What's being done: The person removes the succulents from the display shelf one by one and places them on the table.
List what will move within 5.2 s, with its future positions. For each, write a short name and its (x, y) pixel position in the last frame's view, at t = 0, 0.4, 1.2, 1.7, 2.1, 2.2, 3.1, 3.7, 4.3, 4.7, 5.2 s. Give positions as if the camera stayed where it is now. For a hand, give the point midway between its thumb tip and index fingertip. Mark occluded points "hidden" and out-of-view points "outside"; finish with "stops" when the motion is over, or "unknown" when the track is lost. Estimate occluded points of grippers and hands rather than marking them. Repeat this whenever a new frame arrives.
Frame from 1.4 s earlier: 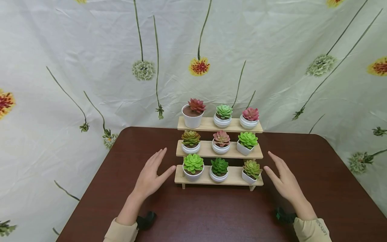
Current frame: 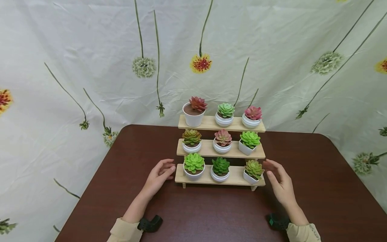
yellow-green succulent in square white pot: (253, 172) (253, 172) (253, 172) (253, 172) (253, 172) (252, 172) (250, 173) (246, 175) (237, 182) (228, 189) (219, 196)
right hand: (259, 165) (255, 167) (249, 171) (248, 172) (248, 173) (247, 173) (245, 174) (241, 177) (232, 183) (224, 189) (214, 197)

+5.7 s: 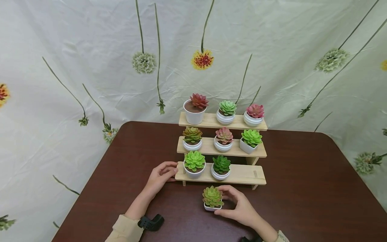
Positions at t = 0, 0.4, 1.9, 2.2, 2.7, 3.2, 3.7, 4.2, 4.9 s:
yellow-green succulent in square white pot: (212, 199) (209, 201) (195, 203) stops
right hand: (208, 199) (204, 200) (190, 203) (192, 201) (200, 190) (214, 178) (220, 172) (220, 167) (217, 167)

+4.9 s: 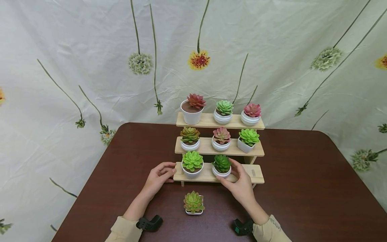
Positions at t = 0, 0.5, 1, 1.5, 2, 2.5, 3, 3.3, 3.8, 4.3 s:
dark green succulent in round ribbed pot: (221, 166) (225, 166) (234, 162) (248, 157) (264, 152) (275, 150) (280, 151) (279, 152) (276, 156) (271, 159)
right hand: (215, 167) (219, 167) (228, 163) (241, 158) (257, 153) (268, 153) (272, 153) (270, 153) (267, 156) (263, 160)

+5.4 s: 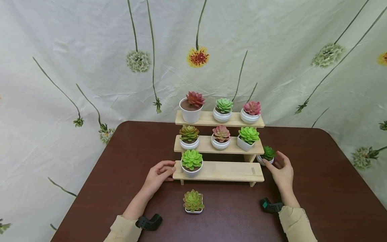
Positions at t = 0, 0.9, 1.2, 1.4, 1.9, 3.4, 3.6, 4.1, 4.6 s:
right hand: (263, 155) (268, 147) (265, 147) (263, 146) (257, 144) (216, 146) (209, 149) (198, 155) (191, 160)

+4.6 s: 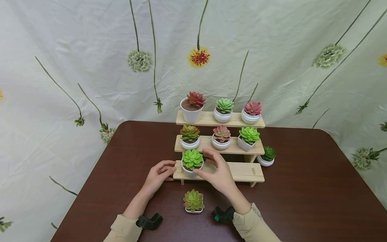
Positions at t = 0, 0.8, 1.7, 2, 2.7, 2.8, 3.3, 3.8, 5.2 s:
bright green succulent in large round pot: (192, 163) (192, 162) (202, 156) (212, 150) (233, 143) (237, 143) (256, 141) (270, 142) (277, 161)
right hand: (191, 160) (187, 163) (197, 156) (207, 151) (226, 144) (230, 144) (249, 141) (262, 142) (269, 161)

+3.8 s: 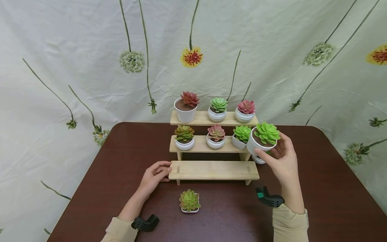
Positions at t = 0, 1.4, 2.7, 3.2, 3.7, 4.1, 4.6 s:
bright green succulent in large round pot: (264, 140) (271, 159) (268, 171) stops
right hand: (256, 140) (263, 159) (261, 171) (265, 163) (267, 152) (262, 148) (250, 143)

